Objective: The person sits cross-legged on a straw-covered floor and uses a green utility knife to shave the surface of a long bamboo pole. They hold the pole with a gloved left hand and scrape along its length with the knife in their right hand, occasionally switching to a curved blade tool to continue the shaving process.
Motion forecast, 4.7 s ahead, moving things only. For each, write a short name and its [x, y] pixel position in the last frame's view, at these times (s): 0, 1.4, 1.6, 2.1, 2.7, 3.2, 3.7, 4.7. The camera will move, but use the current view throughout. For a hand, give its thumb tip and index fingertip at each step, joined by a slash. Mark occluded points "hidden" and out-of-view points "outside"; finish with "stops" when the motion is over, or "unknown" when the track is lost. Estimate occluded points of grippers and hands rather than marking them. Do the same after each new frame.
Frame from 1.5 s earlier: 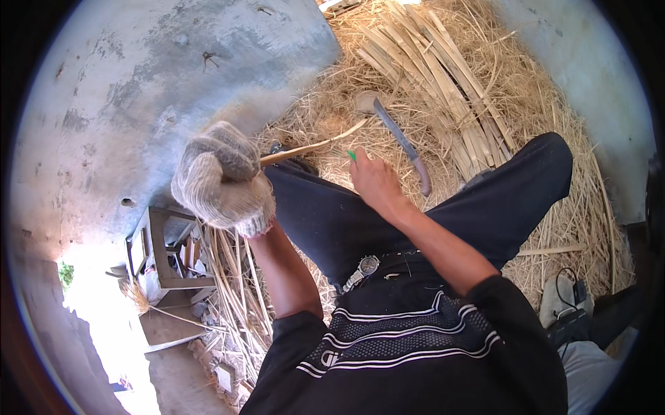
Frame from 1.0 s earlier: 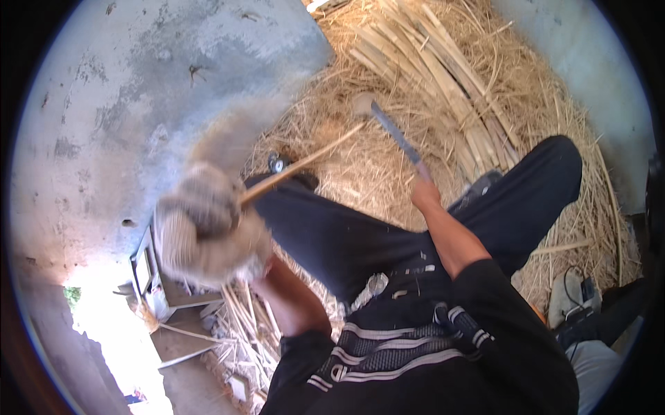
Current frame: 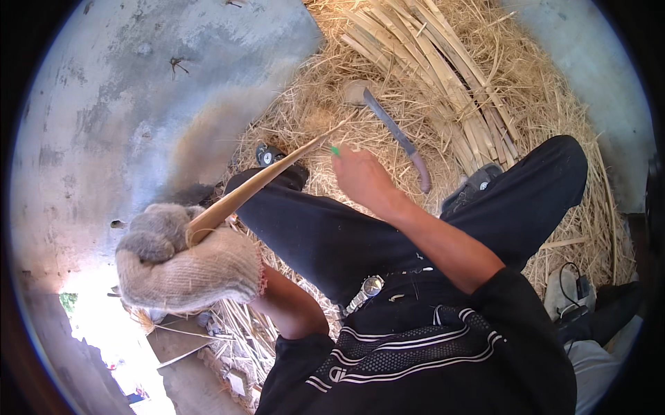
long bamboo strip: [279, 167] [276, 169] [274, 171] [237, 165] [248, 165] [256, 150] [269, 148] [269, 157]
green-handled utility knife: [336, 151] [321, 166] [299, 167] [298, 170] [296, 174] [319, 145] [350, 150] [307, 163]
left hand: [125, 249]/[149, 233] [132, 271]/[165, 278] [138, 274]/[168, 284] [111, 226]/[137, 241] [105, 235]/[124, 248] [99, 215]/[115, 210] [103, 221]/[136, 239] [132, 230]/[139, 260]
right hand: [336, 162]/[340, 154] [321, 176]/[334, 179] [309, 175]/[318, 170] [400, 154]/[403, 148] [300, 188]/[314, 185] [322, 151]/[332, 150] [353, 159]/[361, 159] [311, 170]/[320, 171]

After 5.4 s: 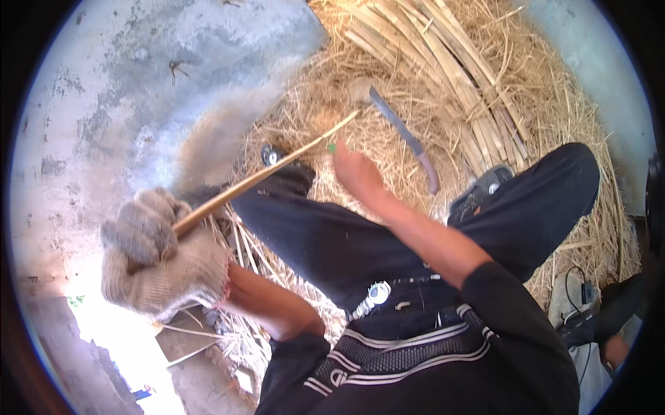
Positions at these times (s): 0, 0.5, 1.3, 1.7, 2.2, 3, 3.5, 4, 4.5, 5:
long bamboo strip: [270, 169] [270, 164] [264, 166] [278, 164] [270, 183] [301, 209] [326, 215] [339, 225] [337, 215] [335, 195]
green-handled utility knife: [331, 148] [330, 155] [318, 153] [340, 143] [340, 140] [351, 173] [314, 271] [358, 197] [336, 218] [442, 156]
left hand: [118, 243]/[142, 267] [132, 251]/[153, 267] [129, 247]/[149, 265] [136, 252]/[158, 264] [135, 268]/[164, 276] [198, 324]/[222, 324] [256, 370]/[269, 345] [254, 361]/[273, 333] [237, 343]/[250, 328] [208, 301]/[232, 307]
right hand: [339, 158]/[342, 157] [338, 167]/[337, 160] [327, 163]/[336, 163] [351, 145]/[353, 142] [347, 150]/[352, 148] [356, 193]/[366, 187] [331, 289]/[343, 282] [369, 215]/[377, 212] [351, 221]/[358, 220] [436, 159]/[439, 159]

